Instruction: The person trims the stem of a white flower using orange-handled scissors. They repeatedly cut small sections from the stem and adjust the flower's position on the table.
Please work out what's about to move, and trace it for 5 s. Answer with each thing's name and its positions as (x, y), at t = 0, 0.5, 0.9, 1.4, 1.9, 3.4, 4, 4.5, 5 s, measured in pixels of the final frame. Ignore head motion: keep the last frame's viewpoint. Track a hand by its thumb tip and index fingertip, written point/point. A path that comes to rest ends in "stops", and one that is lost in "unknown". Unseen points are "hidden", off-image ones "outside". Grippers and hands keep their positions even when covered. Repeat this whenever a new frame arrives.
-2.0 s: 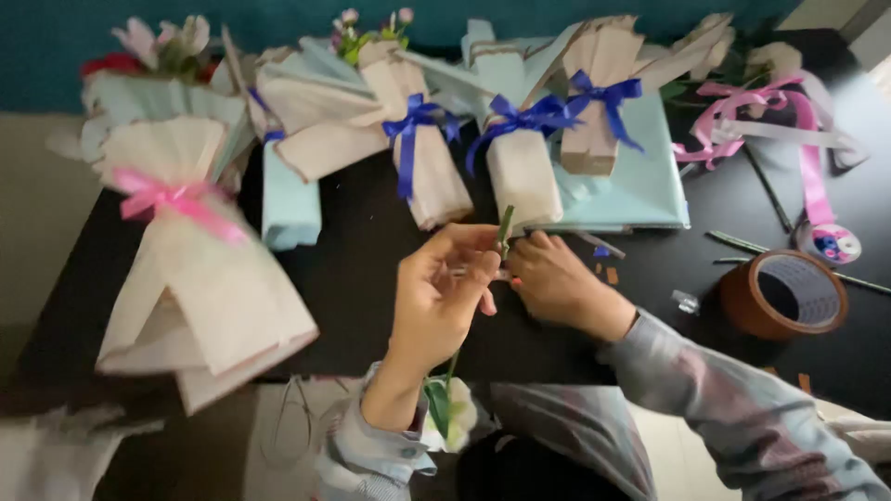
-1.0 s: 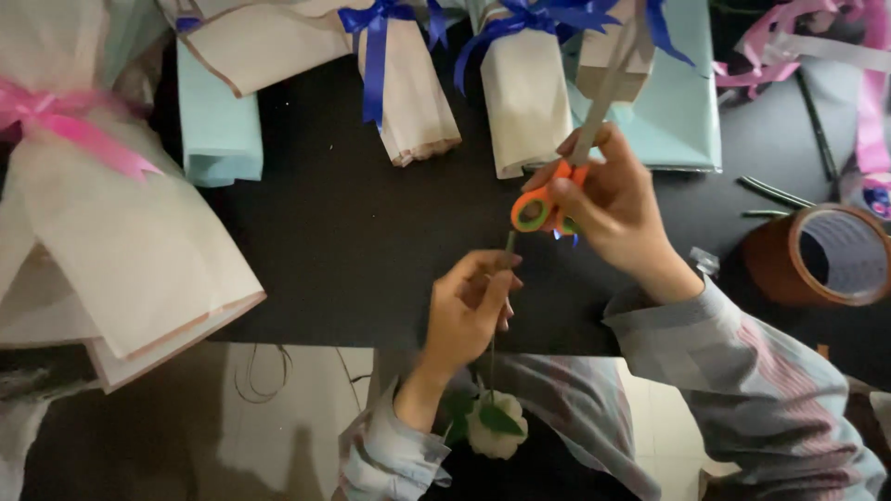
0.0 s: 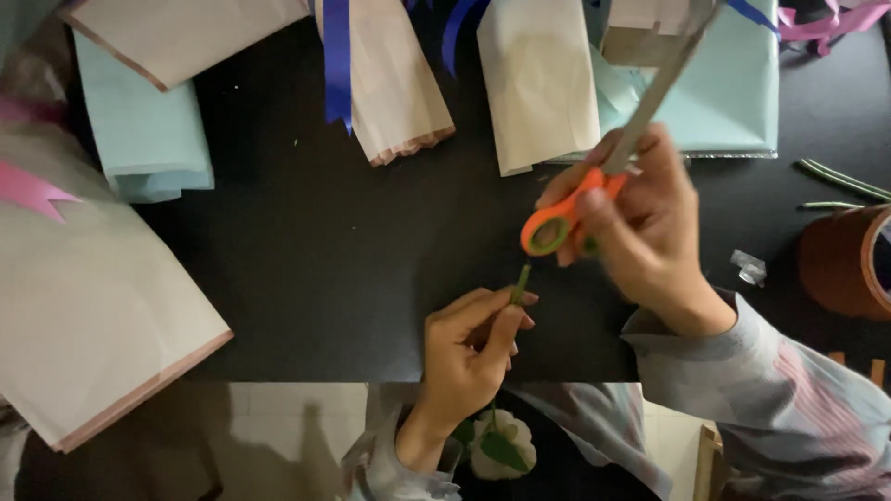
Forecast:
orange-handled scissors: (610, 170) (602, 176) (574, 184) (519, 241) (517, 240) stops
left hand: (517, 307)/(535, 299) (514, 308)/(532, 295) (513, 307)/(529, 295) (510, 306)/(518, 297) (507, 304)/(515, 299) (499, 305)/(500, 290) (493, 297)/(498, 290) (493, 300)/(501, 292) (505, 305)/(511, 300)
right hand: (584, 187)/(600, 164) (575, 196)/(594, 171) (559, 199)/(553, 174) (514, 260)/(518, 239) (508, 254)/(516, 232) (511, 278)/(507, 272) (510, 287)/(491, 249) (514, 288)/(489, 250) (518, 277)/(518, 262)

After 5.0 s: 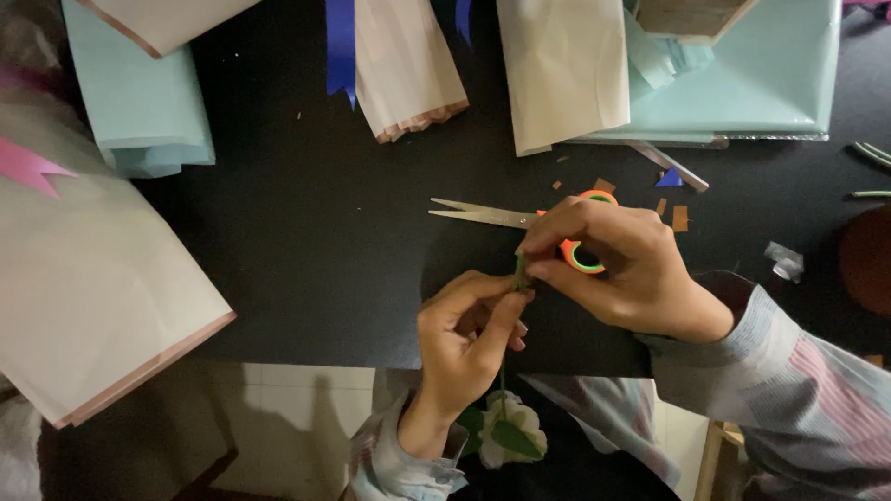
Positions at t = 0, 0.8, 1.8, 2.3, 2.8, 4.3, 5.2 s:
white flower sprig with green stem: (503, 362) (508, 367) (505, 363) (507, 361) (504, 360) (508, 364) (537, 395)
left hand: (516, 295)/(523, 289) (537, 306)/(542, 300) (518, 298)/(513, 277) (514, 293)/(508, 287) (505, 292)/(494, 284) (513, 293)/(503, 291) (590, 301)/(545, 290)
right hand: (531, 266)/(532, 250) (543, 281)/(555, 266) (527, 277)/(534, 273) (528, 264)/(526, 272) (519, 281)/(518, 282) (514, 282)/(526, 285) (577, 277)/(546, 276)

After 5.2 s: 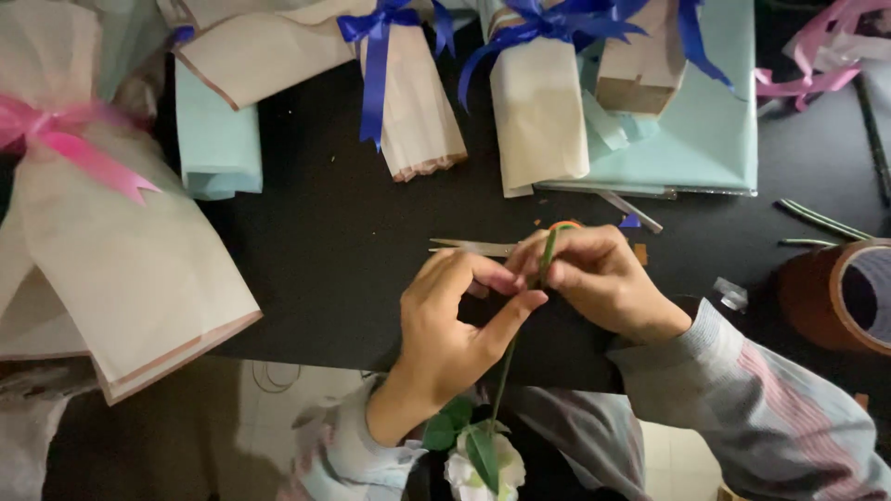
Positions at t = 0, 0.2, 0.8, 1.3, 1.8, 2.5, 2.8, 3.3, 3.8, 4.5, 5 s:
white flower sprig with green stem: (507, 367) (545, 354) (547, 312) (557, 307) (557, 304) (546, 310) (533, 315) (543, 309) (554, 309) (540, 313) (537, 308)
left hand: (545, 286)/(514, 280) (558, 262)/(542, 246) (534, 198)/(529, 199) (523, 199)/(518, 201) (520, 198)/(517, 197) (526, 218)/(529, 206) (521, 223)/(524, 214) (538, 220)/(546, 200) (556, 242)/(557, 195) (549, 238)/(563, 209) (545, 232)/(546, 199)
right hand: (540, 275)/(519, 278) (554, 252)/(540, 248) (547, 232)/(535, 214) (534, 231)/(515, 223) (541, 226)/(518, 219) (512, 253)/(507, 247) (510, 257)/(508, 249) (548, 219)/(546, 212) (554, 206)/(551, 207) (558, 209)/(552, 214) (548, 213)/(548, 210)

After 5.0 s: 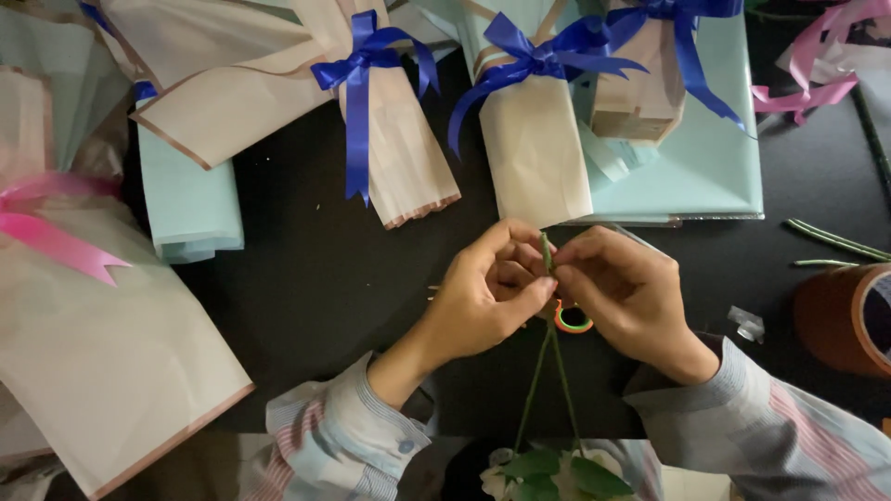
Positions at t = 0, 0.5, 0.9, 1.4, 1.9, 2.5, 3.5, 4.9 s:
white flower sprig with green stem: (550, 372) (534, 366) (522, 366) (522, 367) (522, 366) (527, 364) (521, 362) (519, 360)
left hand: (552, 286)/(549, 249) (568, 289)/(563, 242) (565, 288)/(565, 243) (570, 298)/(576, 241) (577, 298)/(580, 241) (572, 292)/(567, 234) (569, 288)/(574, 237) (571, 280)/(572, 233)
right hand: (554, 267)/(553, 264) (574, 260)/(575, 257) (572, 257)/(568, 259) (579, 265)/(583, 265) (570, 275)/(574, 270) (567, 263)/(571, 260) (582, 257)/(569, 262) (577, 253)/(559, 258)

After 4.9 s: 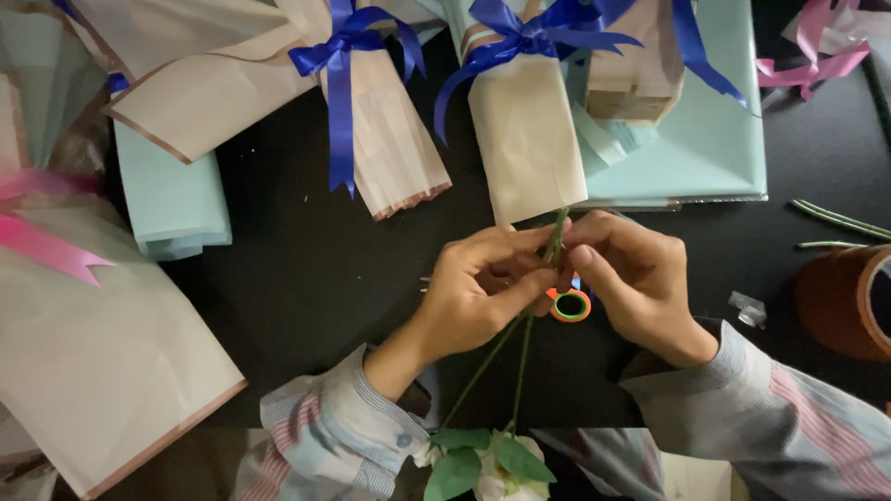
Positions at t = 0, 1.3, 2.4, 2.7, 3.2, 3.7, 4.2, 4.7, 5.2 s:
left hand: (560, 273)/(561, 225) (554, 274)/(553, 234) (552, 264)/(551, 230) (556, 268)/(550, 230) (551, 268)/(545, 233) (558, 275)/(552, 238) (553, 274)/(553, 237) (560, 275)/(552, 239) (557, 270)/(563, 249)
right hand: (566, 245)/(548, 250) (559, 250)/(558, 259) (561, 254)/(557, 251) (545, 260)/(547, 255) (546, 254)/(545, 255) (548, 260)/(548, 260) (543, 264)/(550, 270) (557, 253)/(569, 246) (552, 263)/(565, 261)

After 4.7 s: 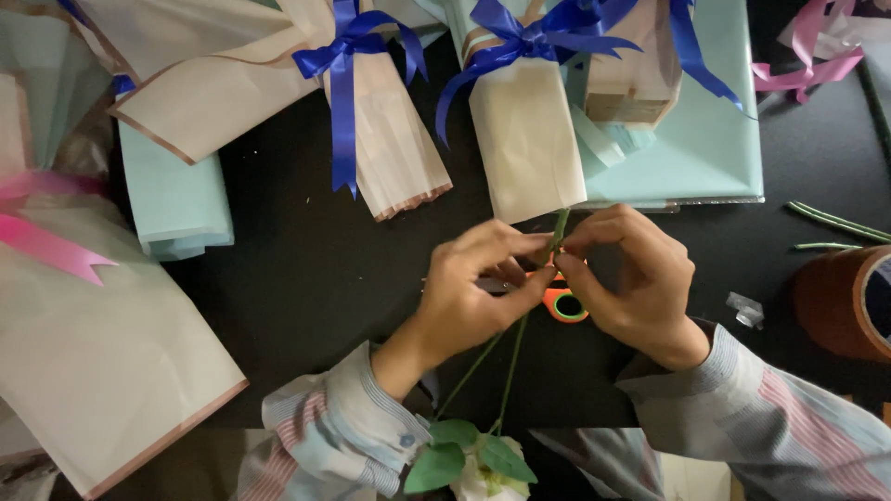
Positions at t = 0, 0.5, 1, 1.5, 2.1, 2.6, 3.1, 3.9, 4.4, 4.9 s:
white flower sprig with green stem: (503, 356) (496, 362) (494, 364) (490, 358) (496, 360) (507, 358) (548, 367) (580, 369) (561, 367) (559, 363)
left hand: (560, 272)/(552, 236) (556, 268)/(562, 246) (551, 269)/(551, 254) (544, 264)/(538, 253) (542, 265)/(537, 246) (559, 275)/(548, 237) (572, 291)/(547, 232) (554, 267)/(547, 257) (529, 254)/(525, 257) (502, 242)/(505, 252)
right hand: (557, 251)/(569, 244) (551, 260)/(565, 258) (551, 252)/(561, 257) (546, 253)/(557, 255) (541, 253)/(531, 260) (552, 265)/(528, 274) (551, 275)/(541, 285) (563, 289)/(553, 289) (546, 294)/(540, 291) (532, 292)/(527, 294)

